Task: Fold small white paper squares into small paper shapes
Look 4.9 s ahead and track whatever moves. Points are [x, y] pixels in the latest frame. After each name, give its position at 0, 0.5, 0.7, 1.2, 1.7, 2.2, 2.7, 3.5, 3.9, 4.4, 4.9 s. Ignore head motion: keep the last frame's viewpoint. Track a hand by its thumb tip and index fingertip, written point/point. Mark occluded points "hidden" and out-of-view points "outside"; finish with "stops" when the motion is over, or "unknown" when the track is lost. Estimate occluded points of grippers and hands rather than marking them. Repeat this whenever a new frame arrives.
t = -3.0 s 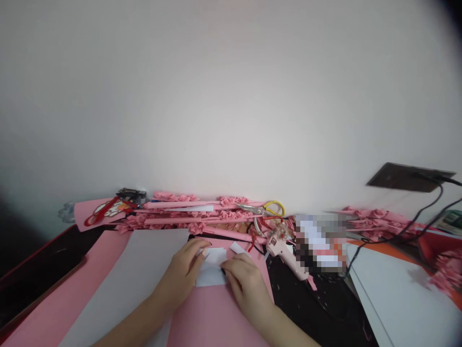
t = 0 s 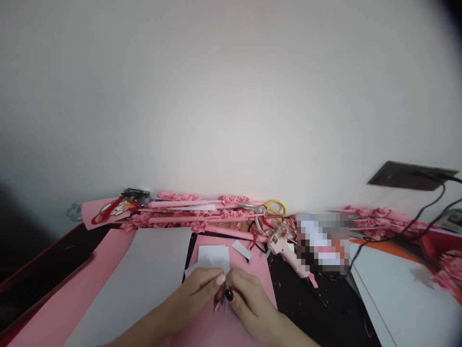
small white paper square: [224, 292] [231, 273] [229, 271] [226, 280] [228, 288] [226, 291] [231, 261] [223, 269] [224, 275] [224, 270] [217, 270]
left hand: [225, 275]/[219, 303] [220, 260]/[222, 252] [222, 265]/[215, 275] [228, 279]/[221, 293] [226, 276]/[220, 299] [230, 287]/[219, 297] [207, 260]/[194, 274] [217, 258]/[220, 253] [218, 258]/[220, 259] [221, 271]/[227, 274] [209, 259]/[217, 262]
right hand: [228, 292]/[224, 303] [245, 271]/[238, 278] [246, 264]/[241, 272] [229, 287]/[232, 299] [227, 289]/[226, 304] [229, 288]/[220, 302] [245, 260]/[243, 276] [238, 273]/[225, 261] [240, 274]/[224, 272] [233, 271]/[229, 274] [247, 259]/[239, 257]

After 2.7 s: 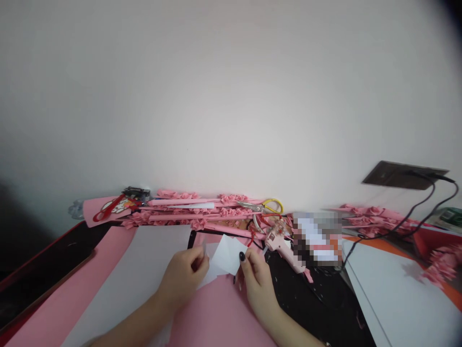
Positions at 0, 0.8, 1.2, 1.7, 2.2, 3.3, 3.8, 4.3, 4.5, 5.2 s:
small white paper square: [229, 256] [221, 264] [222, 269] [223, 265] [216, 265] [228, 272] [230, 274] stops
left hand: [206, 256]/[194, 269] [216, 253]/[219, 249] [217, 253]/[218, 255] [219, 265]/[225, 268] [208, 255]/[215, 257] [220, 278]/[228, 268] [225, 286]/[225, 275] [227, 292]/[224, 277] [227, 296]/[223, 279] [224, 277]/[223, 279]
right hand: [242, 255]/[240, 271] [235, 267]/[223, 256] [237, 267]/[222, 266] [231, 265]/[227, 269] [244, 254]/[237, 253] [239, 255]/[240, 273] [234, 269]/[234, 269] [238, 283]/[234, 274] [232, 293]/[231, 277] [233, 271]/[229, 272]

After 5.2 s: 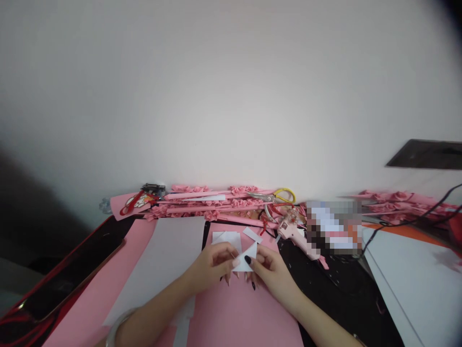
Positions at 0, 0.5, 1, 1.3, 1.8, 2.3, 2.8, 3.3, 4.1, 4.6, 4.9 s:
small white paper square: [245, 260] [243, 264] [241, 258] [240, 259] [237, 256] [243, 261] [246, 273] [246, 272] [243, 265] [241, 258] [242, 258]
left hand: [239, 261]/[238, 264] [239, 258]/[246, 270] [239, 254]/[246, 251] [243, 266]/[248, 251] [241, 259]/[248, 248] [243, 267]/[247, 245] [243, 277]/[247, 246] [244, 278]/[249, 250] [244, 269]/[245, 244] [240, 259]/[242, 237] [241, 259]/[245, 247]
right hand: [247, 257]/[244, 258] [248, 261]/[237, 257] [257, 263]/[239, 247] [256, 264]/[236, 250] [255, 275]/[234, 249] [256, 259]/[246, 248] [246, 261]/[258, 275] [247, 261]/[259, 275] [247, 260]/[256, 275] [248, 258]/[251, 279] [247, 264]/[259, 279]

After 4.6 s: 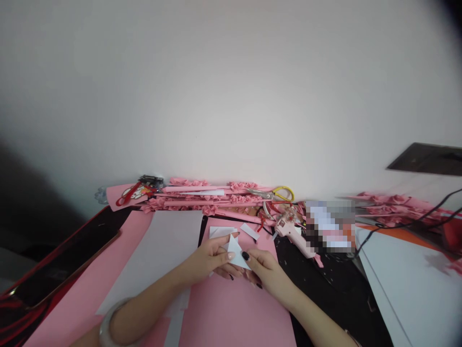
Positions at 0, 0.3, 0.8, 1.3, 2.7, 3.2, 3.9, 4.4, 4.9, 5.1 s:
small white paper square: [237, 254] [237, 254] [233, 263] [235, 258] [235, 252] [235, 252] [234, 252] [233, 254] [241, 244] [239, 248]
left hand: [237, 253]/[239, 233] [237, 254]/[242, 242] [241, 263]/[232, 262] [219, 225]/[219, 236] unknown
right hand: [244, 253]/[247, 274] [244, 259]/[255, 274] [242, 273]/[254, 282] [246, 263]/[259, 275] unknown

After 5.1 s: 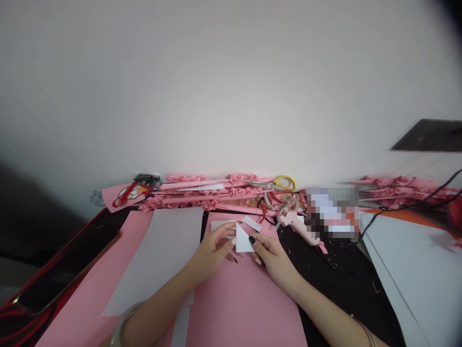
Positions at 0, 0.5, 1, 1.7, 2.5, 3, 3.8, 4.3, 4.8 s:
small white paper square: [243, 240] [241, 248] [239, 245] [241, 243] [243, 241] [239, 231] [236, 243] [241, 245] [242, 244]
left hand: [237, 239]/[240, 224] [239, 247]/[241, 231] [235, 241]/[234, 236] [240, 244]/[249, 246] [233, 239]/[240, 235] [229, 232]/[236, 229] [237, 243]/[238, 230] [240, 247]/[242, 240] [239, 243]/[244, 236]
right hand: [251, 238]/[253, 255] [246, 247]/[243, 255] [241, 258]/[237, 247] [248, 243]/[248, 253] [258, 243]/[250, 233] [252, 238]/[250, 243] [251, 247]/[246, 251] [250, 242]/[252, 251] [249, 241]/[247, 239]

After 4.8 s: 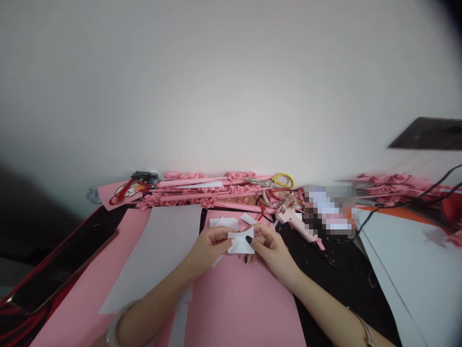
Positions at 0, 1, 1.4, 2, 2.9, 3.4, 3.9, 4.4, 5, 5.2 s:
small white paper square: [240, 242] [239, 244] [240, 244] [240, 244] [239, 244] [240, 251] stops
left hand: [237, 239]/[243, 233] [238, 242]/[237, 235] [237, 240]/[238, 237] [237, 241]/[238, 237] [236, 243]/[238, 238] [240, 248]/[240, 252] [240, 247]/[238, 252] [239, 245]/[238, 248] [237, 244]/[225, 255] [236, 243]/[216, 251]
right hand: [248, 237]/[246, 235] [247, 241]/[243, 235] [246, 240]/[241, 236] [245, 241]/[240, 236] [245, 243]/[241, 238] [243, 245]/[243, 250] [243, 241]/[256, 251] [246, 239]/[249, 247] [246, 244]/[247, 254] [246, 243]/[248, 253]

